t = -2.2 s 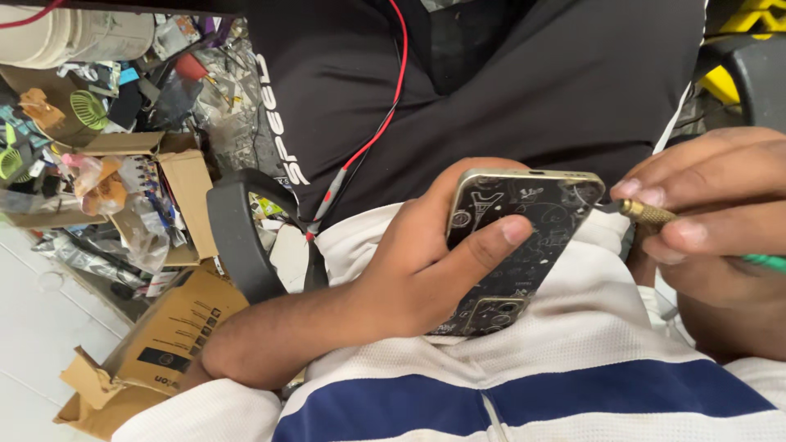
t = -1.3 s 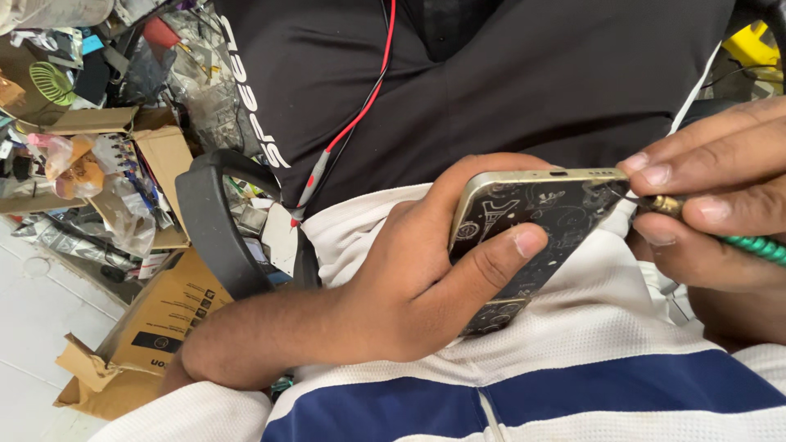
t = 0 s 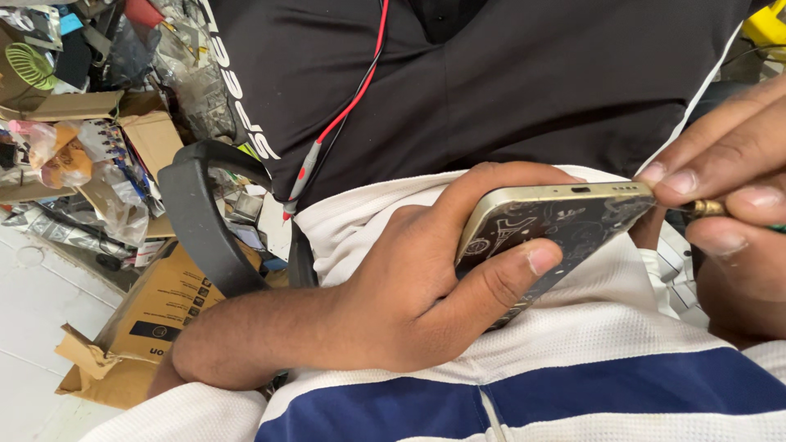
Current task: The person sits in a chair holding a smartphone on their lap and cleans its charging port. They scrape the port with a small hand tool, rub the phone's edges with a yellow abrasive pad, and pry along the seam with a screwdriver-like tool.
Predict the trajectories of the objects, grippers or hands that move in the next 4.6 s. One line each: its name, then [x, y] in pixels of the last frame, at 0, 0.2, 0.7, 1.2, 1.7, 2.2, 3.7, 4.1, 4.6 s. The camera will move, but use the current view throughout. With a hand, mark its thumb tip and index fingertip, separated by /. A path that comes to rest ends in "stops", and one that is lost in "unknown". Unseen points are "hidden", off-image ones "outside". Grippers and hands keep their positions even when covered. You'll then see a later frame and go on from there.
black patterned smartphone with gold frame: [553, 238] [555, 241] [556, 244] [553, 243] [523, 193] [517, 199] [521, 191] [521, 191] [524, 208]
green-handled craft knife: [725, 214] [718, 217] [717, 218] [720, 205] [736, 258] [717, 263] [713, 255] [711, 255] [719, 282]
left hand: [540, 258]/[554, 185] [548, 256]/[555, 190] [547, 259]/[554, 198] [534, 255]/[540, 201] [463, 184]/[501, 146] [456, 197]/[483, 165] [471, 204]/[494, 161] [474, 207]/[494, 163] [485, 230]/[501, 181]
right hand: [695, 223]/[727, 187] [697, 222]/[720, 201] [688, 220]/[707, 202] [709, 212]/[721, 186] [656, 238]/[703, 209] [621, 236]/[665, 210] [624, 214]/[673, 191] [623, 217]/[682, 197] [634, 237]/[706, 225]

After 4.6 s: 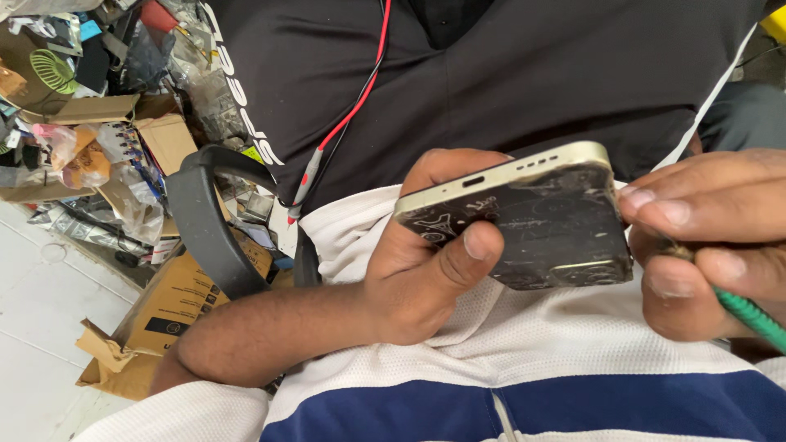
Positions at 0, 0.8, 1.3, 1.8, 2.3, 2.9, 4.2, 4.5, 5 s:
black patterned smartphone with gold frame: [526, 221] [508, 194] [499, 199] [507, 198] [505, 203] [492, 215] [472, 214] [468, 219] [505, 230]
green-handled craft knife: [731, 300] [699, 290] [684, 302] [736, 274] [739, 214] [739, 313] [664, 331] [667, 323] [723, 294]
left hand: [484, 244]/[503, 191] [469, 209]/[481, 185] [456, 211]/[466, 182] [446, 190]/[461, 173] [440, 192]/[456, 172] [449, 244]/[458, 194] [439, 245]/[443, 201] [445, 248]/[450, 205] [455, 251]/[477, 197]
right hand: [643, 249]/[716, 241] [590, 224]/[637, 212] [565, 226]/[615, 217] [608, 201]/[645, 198] [627, 195]/[657, 189] [566, 256]/[615, 230] [539, 262]/[589, 254] [543, 259]/[591, 251] [607, 254]/[656, 229]

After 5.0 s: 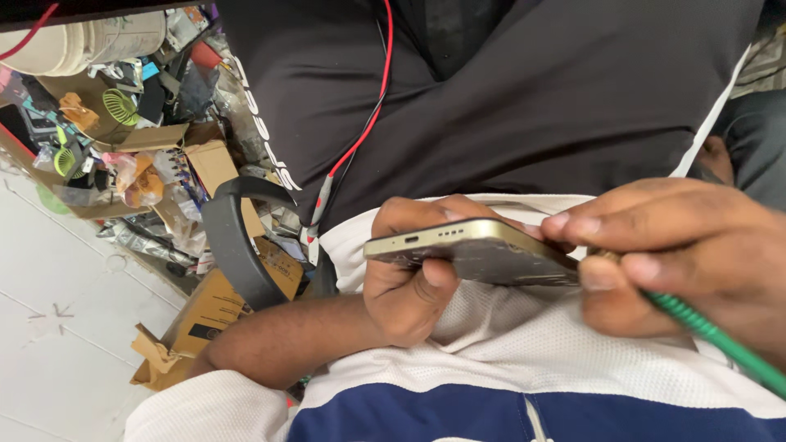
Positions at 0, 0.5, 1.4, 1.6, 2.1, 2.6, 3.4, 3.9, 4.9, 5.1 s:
black patterned smartphone with gold frame: [479, 252] [427, 313] [485, 341] [483, 340] [475, 336] [469, 333] [473, 310] [473, 295] [468, 308] [469, 309]
green-handled craft knife: [688, 317] [709, 258] [662, 308] [665, 303] [672, 226] [655, 186] [668, 208] [654, 204] [635, 170] [637, 167]
left hand: [434, 271]/[454, 222] [343, 244]/[418, 261] [516, 258]/[515, 236] [516, 260]/[515, 237] [518, 258]/[520, 240] [518, 262]/[523, 243] [516, 230]/[510, 205] [488, 214]/[500, 209] [474, 222]/[500, 237] [473, 222]/[504, 239]
right hand: [585, 275]/[620, 253] [631, 232]/[657, 216] [566, 266]/[586, 247] [568, 263]/[587, 246] [581, 242]/[605, 228] [576, 231]/[594, 214] [580, 220]/[604, 193] [573, 230]/[585, 203] [574, 233]/[572, 202] [577, 231]/[573, 202]

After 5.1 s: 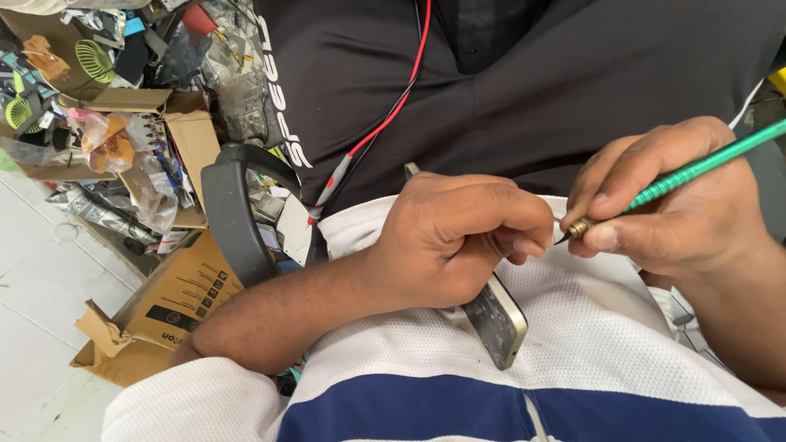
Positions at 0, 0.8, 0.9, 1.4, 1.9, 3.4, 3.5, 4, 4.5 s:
black patterned smartphone with gold frame: [488, 307] [494, 297] [495, 299] [487, 305] [491, 300] [497, 257] [499, 255] [504, 254] [476, 252]
green-handled craft knife: [673, 180] [728, 190] [731, 191] [703, 206] [708, 239] [676, 221] [677, 221] [678, 217] [680, 211]
left hand: [496, 220]/[535, 239] [549, 225]/[544, 204] [546, 220]/[546, 201] [552, 225]/[543, 204] [547, 215]/[533, 203] [539, 178]/[524, 168] [538, 176]/[525, 167] [540, 181]/[527, 169] [537, 169]/[526, 144]
right hand: [602, 238]/[603, 209] [640, 210]/[677, 195] [641, 211]/[680, 201] [628, 216]/[666, 222] [600, 228]/[629, 236] [573, 190]/[596, 189] [574, 187]/[597, 187] [571, 183]/[594, 183] [575, 185]/[597, 192]

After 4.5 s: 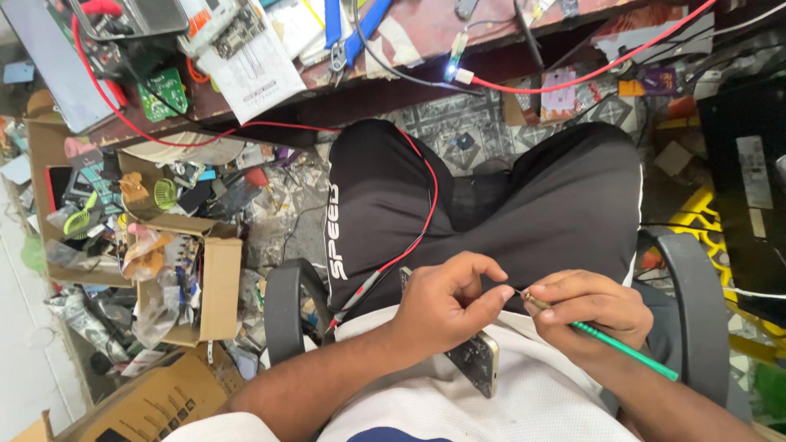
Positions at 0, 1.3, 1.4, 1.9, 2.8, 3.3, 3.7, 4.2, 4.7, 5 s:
black patterned smartphone with gold frame: [468, 354] [441, 320] [435, 284] [403, 220] [469, 150] [428, 191] [429, 184] [465, 169] [443, 157] [418, 177]
green-handled craft knife: [602, 336] [562, 195] [536, 177] outside outside stops
left hand: [505, 296]/[498, 280] [471, 243]/[469, 255] [445, 190]/[451, 221] [377, 95]/[428, 146] [247, 114]/[266, 98] unknown
right hand: [532, 312]/[544, 314] [538, 238]/[532, 194] [515, 220]/[514, 178] outside [475, 172]/[456, 159] [442, 223]/[415, 198] [443, 212]/[422, 194] [473, 190]/[449, 167] [463, 178]/[434, 149] [437, 201]/[415, 180]

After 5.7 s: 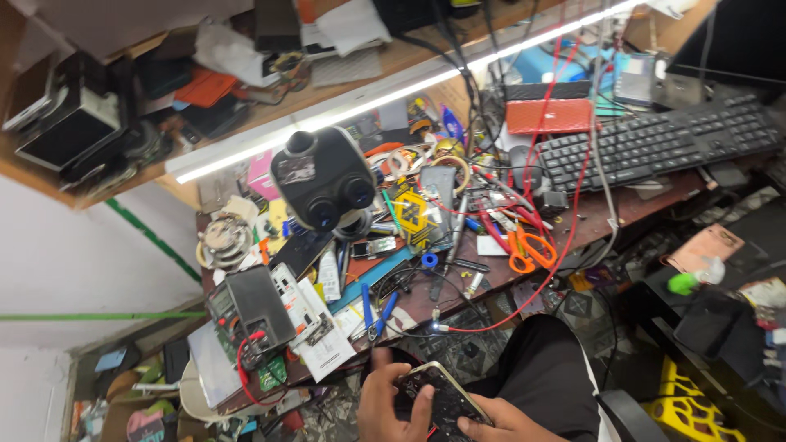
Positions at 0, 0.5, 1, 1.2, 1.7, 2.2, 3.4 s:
black patterned smartphone with gold frame: [442, 399] [470, 406] [516, 399] [515, 431] [536, 432] outside outside
left hand: [430, 390]/[406, 364] [466, 403]/[445, 358] [524, 415]/[496, 355] [522, 427]/[497, 402] [489, 422]/[478, 433] outside outside/[521, 439]
right hand: [463, 423]/[442, 405] [487, 430]/[469, 414] [522, 428]/[509, 418] outside [565, 424]/[554, 384] outside [559, 379]/[586, 329]

